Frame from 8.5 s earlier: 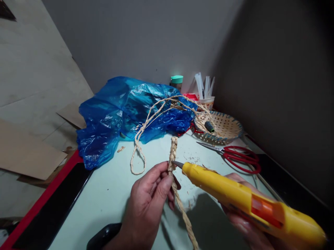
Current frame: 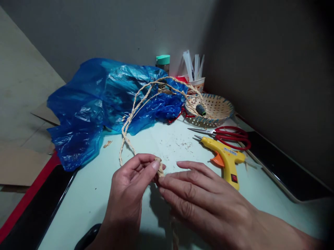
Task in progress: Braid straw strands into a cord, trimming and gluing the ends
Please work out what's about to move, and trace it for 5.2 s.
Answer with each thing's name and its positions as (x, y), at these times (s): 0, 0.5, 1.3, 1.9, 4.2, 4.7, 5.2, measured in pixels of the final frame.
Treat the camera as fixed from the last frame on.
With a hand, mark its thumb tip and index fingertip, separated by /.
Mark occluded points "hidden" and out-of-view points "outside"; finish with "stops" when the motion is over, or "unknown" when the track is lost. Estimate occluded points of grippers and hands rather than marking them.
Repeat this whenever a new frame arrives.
short braided straw cord: (161, 176) (169, 194) (169, 202) (167, 193) (172, 190) (181, 184) (183, 183)
left hand: (160, 159)/(158, 160) (179, 168)/(170, 169) (183, 174)/(170, 163) (176, 166)/(178, 163) (178, 189)/(188, 189) (184, 192)/(190, 198) (176, 193)/(185, 189)
right hand: (185, 215)/(161, 194) (194, 165)/(181, 160) (188, 188)/(174, 171) (188, 180)/(177, 171) (184, 177)/(180, 179) (195, 173)/(181, 153) (188, 179)/(174, 174)

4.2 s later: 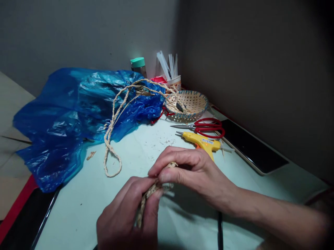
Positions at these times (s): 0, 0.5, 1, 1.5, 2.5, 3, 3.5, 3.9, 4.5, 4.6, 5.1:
short braided straw cord: (153, 189) (160, 182) (163, 180) (163, 173) (171, 195) (171, 195) (171, 195) (165, 196) (162, 170) (161, 168) (157, 173)
left hand: (156, 187)/(163, 185) (162, 189)/(166, 193) (154, 192)/(163, 186) (164, 177)/(169, 172) (149, 164)/(149, 164) (161, 175)/(151, 205) (172, 176)/(171, 166) (174, 171)/(170, 174) (156, 153)/(160, 149) (155, 154)/(160, 150) (151, 153)/(155, 154)
right hand: (154, 176)/(150, 178) (162, 170)/(149, 154) (157, 177)/(146, 174) (164, 141)/(151, 142) (158, 143)/(151, 140) (169, 134)/(181, 144) (171, 147)/(165, 154) (168, 138)/(162, 142) (151, 166)/(162, 166) (153, 164)/(161, 169) (160, 154)/(161, 163)

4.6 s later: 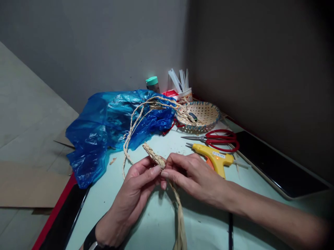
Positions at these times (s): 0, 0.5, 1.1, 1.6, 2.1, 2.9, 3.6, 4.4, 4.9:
short braided straw cord: (168, 178) (164, 182) (164, 183) (165, 181) (171, 187) (171, 170) (161, 188) (164, 174) (166, 177)
left hand: (164, 165)/(168, 161) (160, 163)/(164, 165) (166, 171)/(168, 168) (173, 177)/(171, 175) (178, 178)/(177, 181) (169, 170)/(177, 175) (173, 172)/(172, 185) (166, 169)/(179, 170) (168, 167)/(180, 175)
right hand: (162, 174)/(169, 179) (167, 166)/(169, 174) (167, 173)/(167, 171) (169, 172)/(168, 179) (177, 154)/(169, 158) (173, 143)/(178, 145) (168, 168)/(161, 169) (173, 142)/(163, 142) (169, 150)/(162, 153)

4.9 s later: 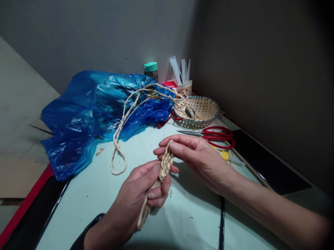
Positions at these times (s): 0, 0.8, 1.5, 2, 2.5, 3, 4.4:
short braided straw cord: (162, 172) (160, 172) (163, 166) (164, 165) (164, 164) (166, 167) (169, 164)
left hand: (165, 162)/(177, 170) (157, 157)/(175, 163) (167, 167)/(176, 174) (172, 169)/(172, 182) (169, 169)/(167, 186) (156, 161)/(171, 183) (171, 172)/(170, 166)
right hand: (168, 143)/(159, 146) (172, 137)/(164, 139) (176, 136)/(169, 139) (174, 137)/(167, 140) (174, 137)/(165, 138) (176, 139)/(165, 146) (169, 145)/(159, 142)

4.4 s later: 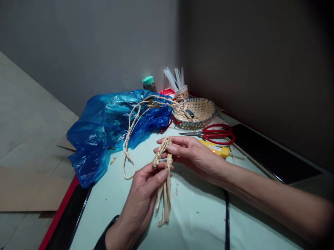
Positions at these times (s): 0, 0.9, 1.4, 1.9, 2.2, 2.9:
short braided straw cord: (168, 163) (157, 159) (151, 160) (153, 160) (155, 163) (154, 165)
left hand: (170, 170)/(170, 165) (158, 160)/(157, 158) (157, 160)/(160, 155) (154, 155)/(159, 152) (160, 158)/(161, 159) (160, 162)/(162, 164)
right hand: (165, 147)/(157, 145) (163, 166)/(163, 171) (160, 173)/(160, 176) (160, 166)/(163, 171) (163, 163)/(167, 171) (162, 188)/(163, 194)

